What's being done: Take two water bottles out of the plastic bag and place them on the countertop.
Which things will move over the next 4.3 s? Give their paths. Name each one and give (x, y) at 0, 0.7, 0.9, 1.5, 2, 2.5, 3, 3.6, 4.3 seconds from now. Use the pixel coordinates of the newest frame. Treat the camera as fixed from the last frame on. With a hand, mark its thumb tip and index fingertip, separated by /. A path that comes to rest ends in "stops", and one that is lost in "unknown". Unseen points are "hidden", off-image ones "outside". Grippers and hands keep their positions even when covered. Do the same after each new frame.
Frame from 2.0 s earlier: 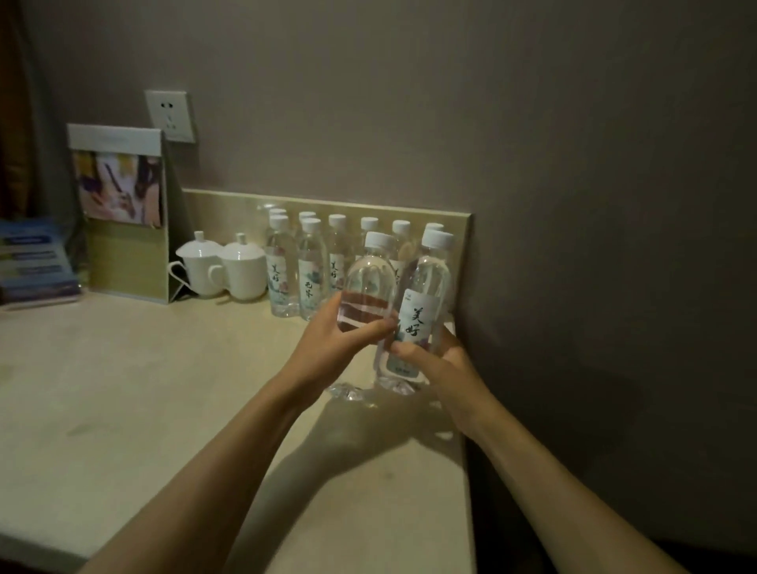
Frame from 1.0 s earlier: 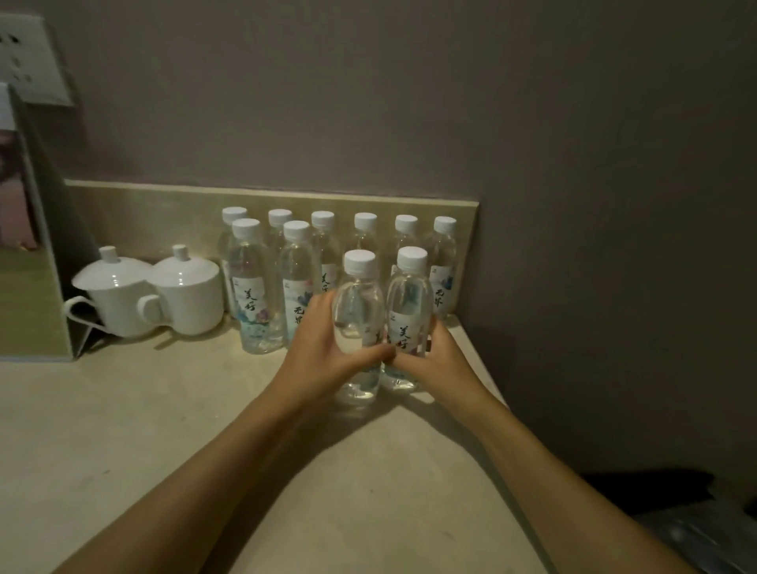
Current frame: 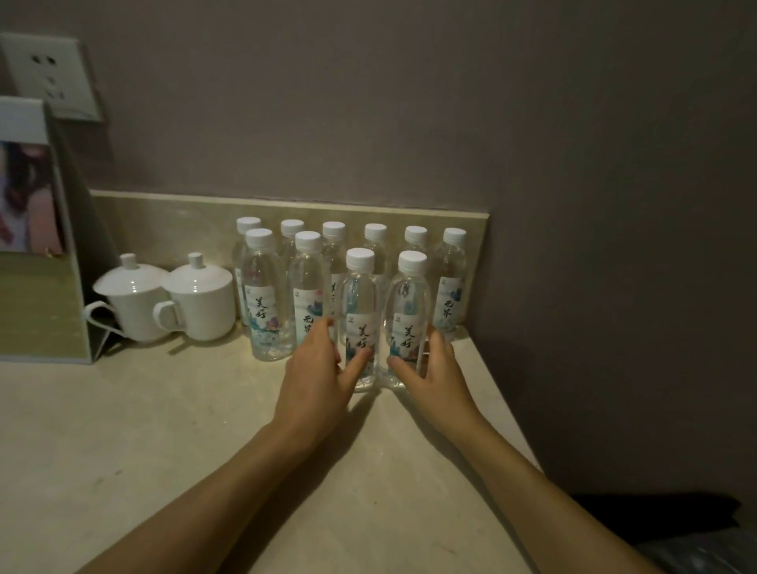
clear water bottle with white cap: (360, 321) (356, 310) (355, 306) (355, 300) (355, 298) (353, 298) (354, 299) (355, 299) hidden
clear water bottle with white cap: (407, 321) (401, 310) (399, 308) (397, 302) (396, 300) (395, 299) (396, 299) (398, 300) hidden
left hand: (371, 348)/(344, 317) (365, 349)/(342, 334) (364, 344)/(340, 329) (361, 336)/(342, 324) (361, 336)/(342, 326) (358, 335)/(341, 326) (359, 334)/(343, 327) (400, 333)/(396, 353) outside
right hand: (388, 358)/(410, 326) (383, 352)/(409, 330) (383, 348)/(407, 325) (380, 343)/(410, 318) (380, 337)/(410, 316) (379, 337)/(411, 315) (380, 336)/(409, 315) (419, 337)/(435, 331) outside

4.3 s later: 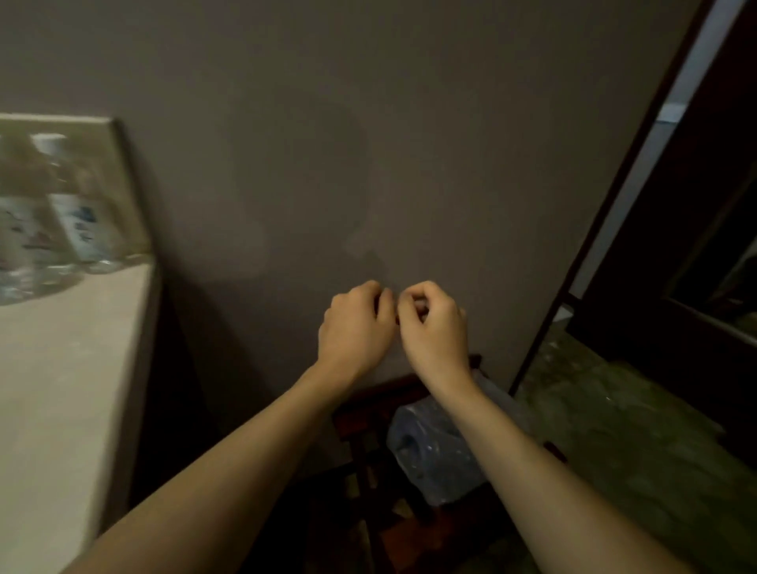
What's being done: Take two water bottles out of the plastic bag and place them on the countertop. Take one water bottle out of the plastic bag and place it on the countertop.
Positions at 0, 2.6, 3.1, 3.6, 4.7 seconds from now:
clear water bottle with white cap: hidden hidden hidden (473, 430) (455, 385)
right hand: (403, 293)/(399, 302) (496, 405)/(503, 404) (496, 404)/(502, 404) (497, 402)/(504, 403) (445, 358)/(456, 382)

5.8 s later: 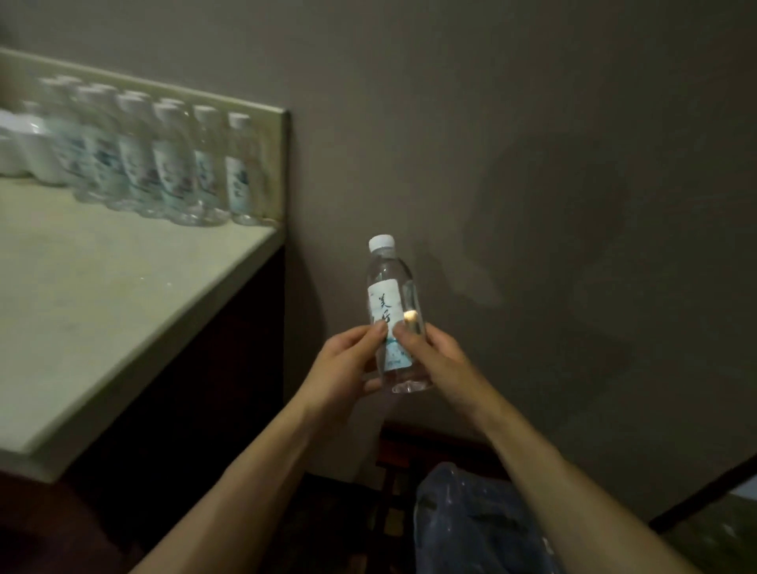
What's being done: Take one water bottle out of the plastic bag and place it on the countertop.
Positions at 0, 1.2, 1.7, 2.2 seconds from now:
clear water bottle with white cap: (395, 316) (207, 182) (217, 179) (216, 177)
left hand: (386, 329)/(402, 336) (192, 187)/(193, 179) (199, 188)/(194, 180) (201, 189)/(197, 191)
right hand: (392, 327)/(382, 326) (194, 204)/(216, 191) (210, 206)/(229, 205) (211, 207)/(233, 200)

